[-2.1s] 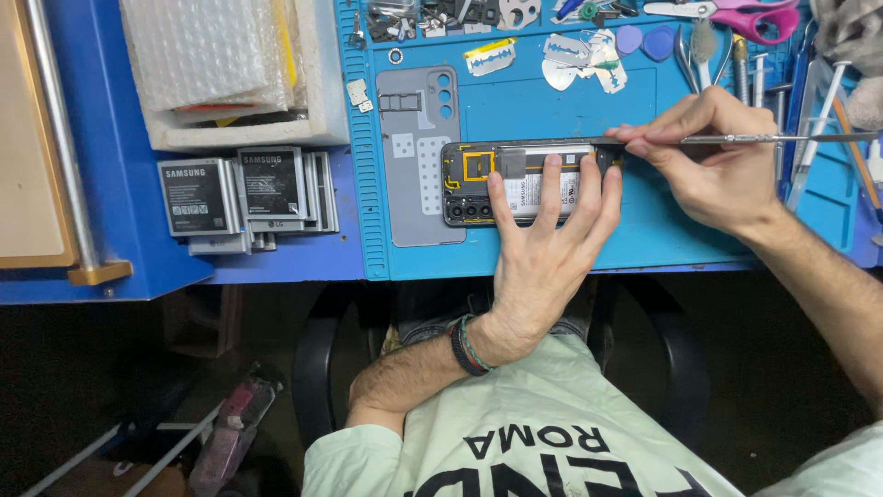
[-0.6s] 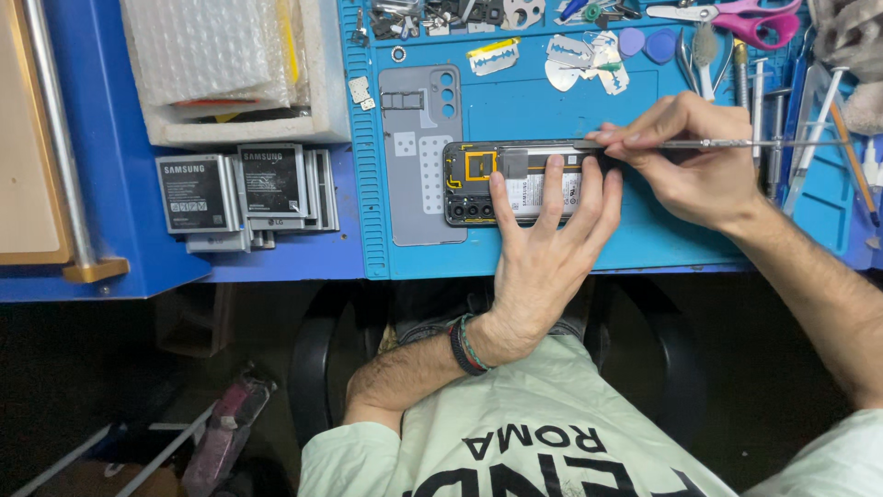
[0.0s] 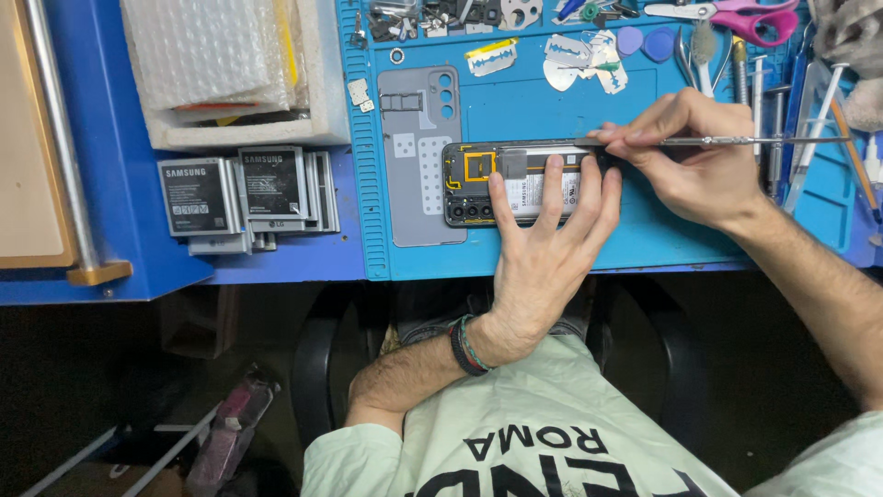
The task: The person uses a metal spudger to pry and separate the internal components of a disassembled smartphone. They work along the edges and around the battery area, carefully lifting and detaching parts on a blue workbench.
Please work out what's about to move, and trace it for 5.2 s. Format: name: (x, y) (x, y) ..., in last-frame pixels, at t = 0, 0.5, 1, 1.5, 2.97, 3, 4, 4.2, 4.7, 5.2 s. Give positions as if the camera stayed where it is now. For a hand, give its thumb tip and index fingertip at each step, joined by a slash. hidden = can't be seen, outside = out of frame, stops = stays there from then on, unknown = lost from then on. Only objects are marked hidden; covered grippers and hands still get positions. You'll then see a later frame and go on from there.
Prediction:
metal spudger: (712, 141) (713, 138) (713, 131) (741, 128) (708, 136) (706, 135) (724, 139) (712, 140) (705, 137) (706, 135)
right hand: (610, 147)/(637, 147) (608, 145)/(639, 144) (608, 141)/(640, 140) (629, 139)/(664, 140) (607, 144)/(634, 144) (603, 145)/(629, 144) (615, 147)/(645, 148) (605, 148)/(633, 150) stops

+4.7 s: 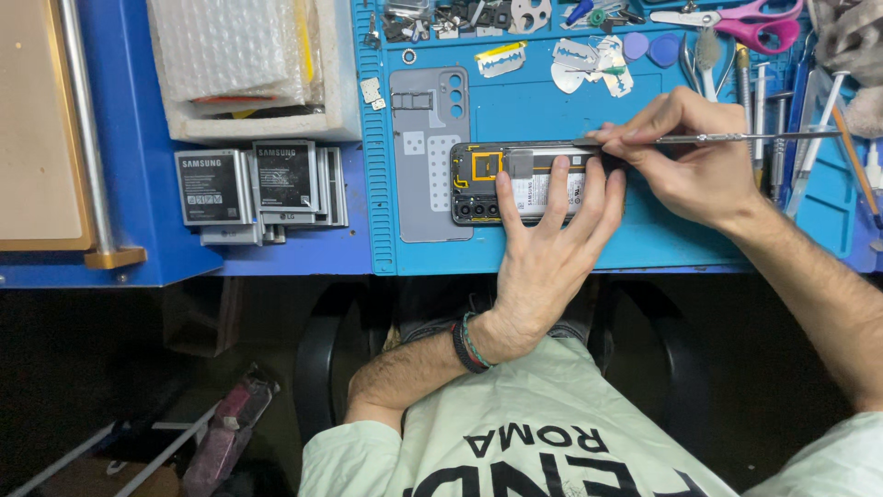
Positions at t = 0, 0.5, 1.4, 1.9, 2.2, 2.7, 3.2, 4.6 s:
metal spudger: (709, 138) (710, 137) (633, 118) (601, 162) (621, 141) (628, 128) (634, 129) (613, 135)
right hand: (608, 145)/(637, 146) (607, 146)/(635, 145) (578, 145)/(578, 140) (586, 127)/(593, 126) (608, 136)/(593, 133) (592, 130)/(598, 132) (605, 133)/(611, 132) (594, 133)/(590, 131)

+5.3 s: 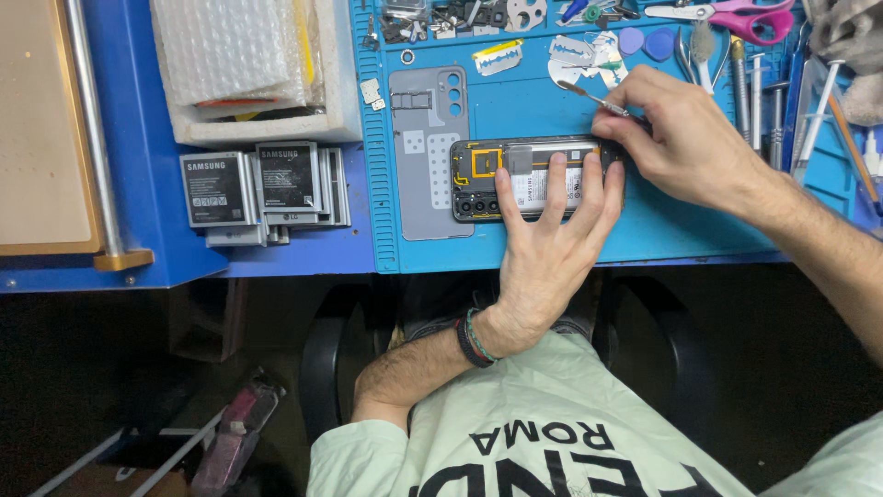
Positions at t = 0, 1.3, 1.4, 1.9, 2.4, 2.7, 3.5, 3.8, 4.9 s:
opened black smartphone: (537, 178) (539, 174) (539, 173) (549, 163) stops
metal spudger: (635, 119) (769, 142) (769, 142) (774, 168) (749, 199) (706, 223) (692, 231) (692, 232) (693, 219)
left hand: (593, 212)/(616, 166) (622, 229)/(628, 135) (620, 223)/(636, 130) (620, 198)/(630, 200) (611, 263)/(612, 198) (596, 288)/(618, 190) (592, 211)/(615, 191) stops
right hand: (602, 120)/(605, 122) (693, 126)/(712, 122) (691, 127)/(710, 121) (699, 134)/(701, 137) (676, 154)/(685, 158) (635, 184)/(648, 188) (634, 198)/(642, 202) (632, 193)/(639, 201) (628, 189)/(633, 193)

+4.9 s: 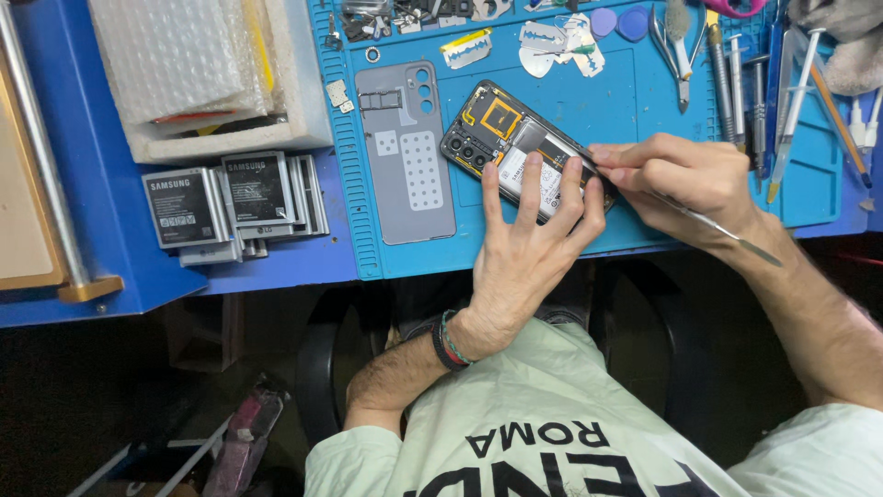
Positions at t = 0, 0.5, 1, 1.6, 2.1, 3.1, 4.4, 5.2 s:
right hand: (608, 179)/(614, 183) (593, 172)/(605, 177) (600, 179)/(610, 182) (591, 171)/(602, 176) (601, 176)/(616, 184) (605, 179)/(616, 185) (595, 169)/(610, 181) (592, 169)/(606, 177)

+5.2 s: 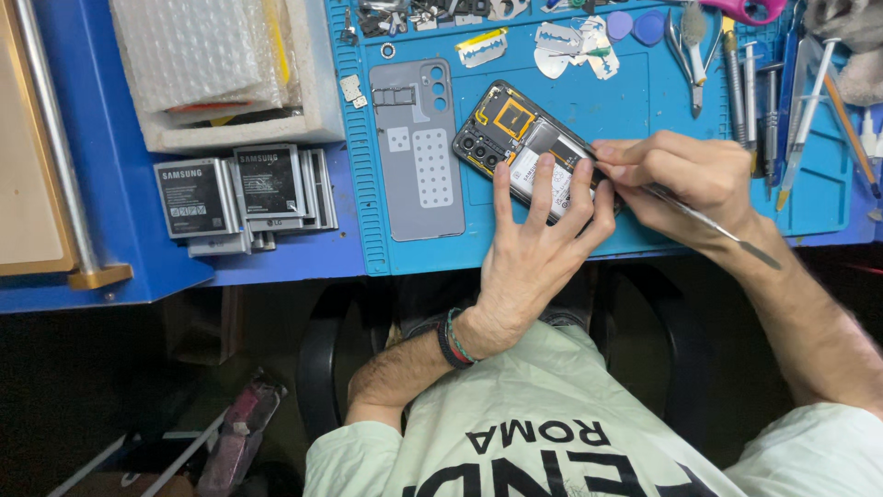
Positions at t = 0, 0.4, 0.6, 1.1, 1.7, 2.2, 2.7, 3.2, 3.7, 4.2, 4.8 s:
right hand: (603, 173)/(617, 181) (610, 169)/(625, 184) (619, 176)/(630, 186) (604, 177)/(624, 184) (606, 175)/(622, 185) (602, 175)/(619, 178) (614, 176)/(627, 184) (618, 182)/(627, 185) (619, 188)/(624, 185) (619, 182)/(624, 186) (610, 178)/(619, 181)

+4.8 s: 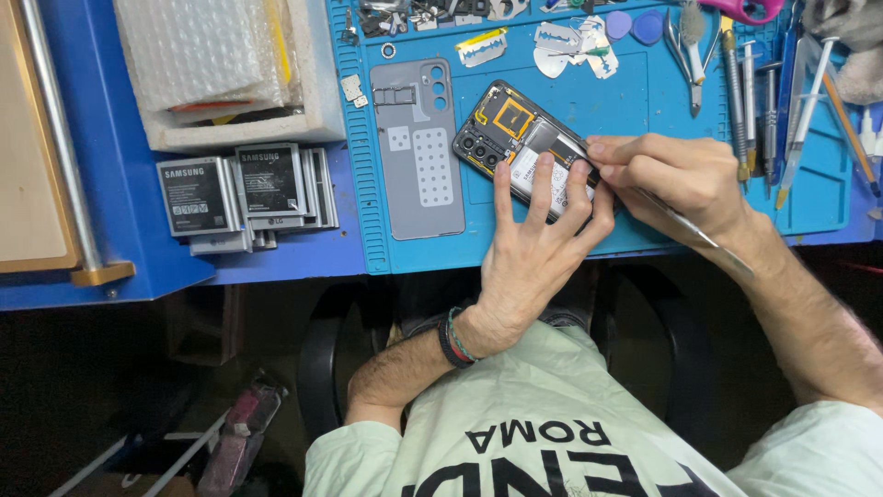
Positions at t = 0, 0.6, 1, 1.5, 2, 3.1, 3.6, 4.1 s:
metal spudger: (660, 204) (683, 216) (658, 201) (671, 200) (672, 203) (778, 76) (632, 120) (758, 145)
right hand: (608, 177)/(617, 180) (622, 182)/(637, 190) (603, 168)/(617, 178) (598, 170)/(616, 179) (603, 171)/(618, 180) (741, 64)/(702, 82) (585, 112)/(595, 117) (677, 137)/(714, 139)

